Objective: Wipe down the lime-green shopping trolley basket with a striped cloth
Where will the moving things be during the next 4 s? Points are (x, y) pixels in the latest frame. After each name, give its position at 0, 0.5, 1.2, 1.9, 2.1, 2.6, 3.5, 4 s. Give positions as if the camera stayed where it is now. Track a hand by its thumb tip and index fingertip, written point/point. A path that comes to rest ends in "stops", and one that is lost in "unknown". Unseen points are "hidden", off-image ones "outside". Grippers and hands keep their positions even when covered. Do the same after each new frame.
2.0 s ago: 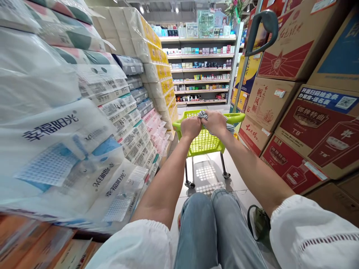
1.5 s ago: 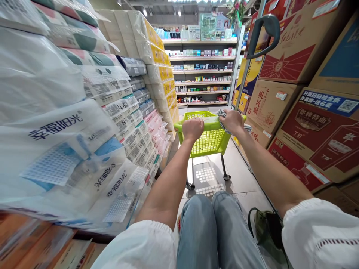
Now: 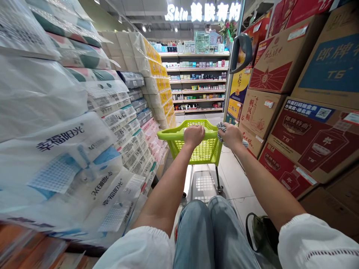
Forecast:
lime-green shopping trolley: (197, 145) (196, 146) (195, 145) (196, 143) (197, 144) (200, 143) (204, 143) (205, 143)
striped cloth: (223, 132) (211, 134) (212, 134) (218, 134) (224, 134) (224, 137) (212, 138) (217, 140)
left hand: (204, 127)/(201, 134) (202, 128)/(200, 133) (201, 128)/(200, 133) (208, 128)/(206, 131) (213, 129)/(211, 136) (209, 130)/(208, 137) (205, 132)/(204, 138) (201, 133)/(199, 139)
right hand: (220, 129)/(222, 127) (206, 133)/(208, 130) (209, 133)/(211, 130) (215, 131)/(218, 125) (220, 130)/(220, 125) (223, 130)/(221, 125) (211, 137)/(209, 131) (216, 135)/(214, 129)

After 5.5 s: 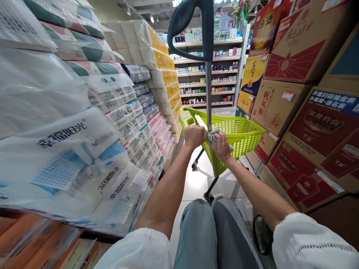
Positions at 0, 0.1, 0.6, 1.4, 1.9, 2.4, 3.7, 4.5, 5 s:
lime-green shopping trolley: (222, 140) (222, 140) (226, 142) (230, 141) (229, 140) (228, 143) (224, 144) (225, 141) (223, 140)
striped cloth: (215, 139) (212, 131) (213, 128) (208, 118) (204, 94) (207, 102) (205, 129) (222, 140) (207, 137)
left hand: (205, 130)/(203, 134) (205, 130)/(202, 134) (203, 125)/(202, 130) (200, 104)/(201, 111) (200, 106)/(202, 112) (201, 121)/(202, 127) (197, 126)/(198, 130) (198, 129)/(197, 134) (195, 128)/(194, 133)
right hand: (211, 141)/(211, 134) (209, 136)/(210, 128) (209, 130)/(211, 123) (206, 114)/(208, 110) (203, 75)/(206, 74) (203, 86)/(205, 87) (198, 117)/(202, 116) (217, 138)/(220, 134) (202, 137)/(204, 132)

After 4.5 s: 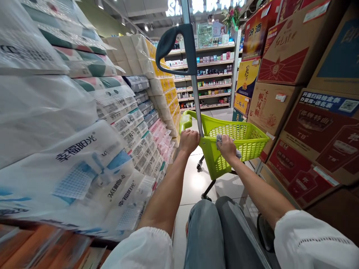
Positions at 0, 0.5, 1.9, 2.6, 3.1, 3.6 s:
lime-green shopping trolley: (225, 143) (223, 143) (218, 140) (218, 141) (217, 141) (212, 142)
striped cloth: (222, 143) (208, 141) (208, 150) (207, 151) (204, 146) (196, 146)
left hand: (199, 134)/(198, 138) (196, 134)/(195, 138) (195, 142)/(199, 143) (194, 143)/(198, 143) (193, 143)/(196, 143) (186, 148)/(189, 147)
right hand: (218, 141)/(220, 137) (204, 142)/(205, 136) (202, 155)/(199, 151) (201, 155)/(199, 151) (197, 151)/(196, 145) (192, 150)/(190, 145)

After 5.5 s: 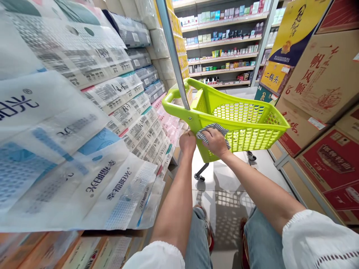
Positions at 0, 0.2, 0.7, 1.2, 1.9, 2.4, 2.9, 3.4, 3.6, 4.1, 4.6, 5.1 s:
striped cloth: (212, 133) (214, 131) (224, 131) (218, 134) (221, 135) (220, 120) (232, 120) (238, 122) (224, 122) (238, 125) (238, 126) (233, 129)
left hand: (191, 131)/(194, 137) (197, 121)/(198, 125) (209, 113)/(207, 117) (209, 113)/(207, 117) (210, 113)/(207, 117) (210, 114)/(207, 118) (211, 113)/(208, 117) (212, 114)/(209, 118) (212, 115)/(210, 119) (208, 115)/(208, 117) (217, 146)/(217, 146) (217, 144)/(217, 147)
right hand: (203, 140)/(202, 132) (205, 136)/(205, 128) (216, 135)/(215, 128) (206, 138)/(204, 132) (210, 139)/(208, 135) (212, 120)/(214, 112) (224, 118)/(226, 116) (233, 122)/(235, 118) (220, 120)/(221, 115) (235, 126)/(236, 119) (232, 128)/(234, 119) (225, 137)/(225, 127)

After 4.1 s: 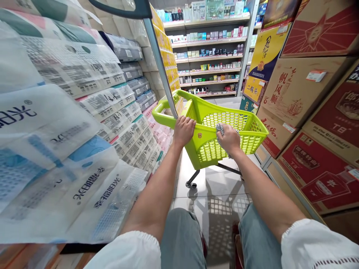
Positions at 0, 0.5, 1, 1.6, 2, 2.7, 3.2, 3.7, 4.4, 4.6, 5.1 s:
lime-green shopping trolley: (216, 131) (213, 130) (212, 130) (212, 130) (211, 129) (209, 130) (208, 130) (209, 129) (210, 127) (209, 127) (207, 127)
striped cloth: (223, 131) (223, 132) (219, 135) (222, 157) (210, 142) (216, 151) (217, 149) (218, 150) (220, 144) (217, 137) (216, 158)
left hand: (196, 123)/(196, 124) (205, 150)/(205, 151) (206, 149)/(206, 152) (206, 150)/(206, 151) (205, 149)/(206, 150) (205, 149)/(204, 151) (203, 149)/(203, 151) (213, 148)/(212, 147) (212, 142)/(212, 145) (209, 143)/(208, 146) (207, 143)/(206, 147)
right hand: (220, 132)/(220, 125) (217, 133)/(219, 126) (212, 141)/(211, 132) (214, 160)/(210, 159) (208, 145)/(206, 139) (212, 152)/(209, 150) (211, 154)/(208, 151) (217, 154)/(214, 148) (221, 148)/(216, 143) (220, 142)/(214, 137) (213, 160)/(209, 158)

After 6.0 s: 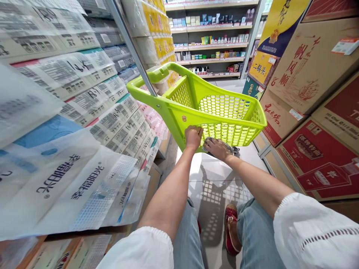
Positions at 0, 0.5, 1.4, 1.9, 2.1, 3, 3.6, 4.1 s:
striped cloth: (213, 144) (212, 124) (218, 123) (223, 142) (222, 142) (221, 142) (213, 104) (224, 116)
left hand: (204, 130)/(202, 134) (204, 130)/(201, 133) (214, 132)/(213, 135) (213, 130)/(213, 132) (213, 130)/(212, 133) (212, 130)/(210, 133) (202, 112)/(202, 107) (201, 109)/(199, 113)
right hand: (209, 147)/(205, 145) (214, 126)/(210, 121) (221, 125)/(217, 120) (219, 144)/(215, 142) (219, 143)/(216, 142) (218, 143)/(215, 142) (211, 108)/(212, 98) (221, 111)/(222, 107)

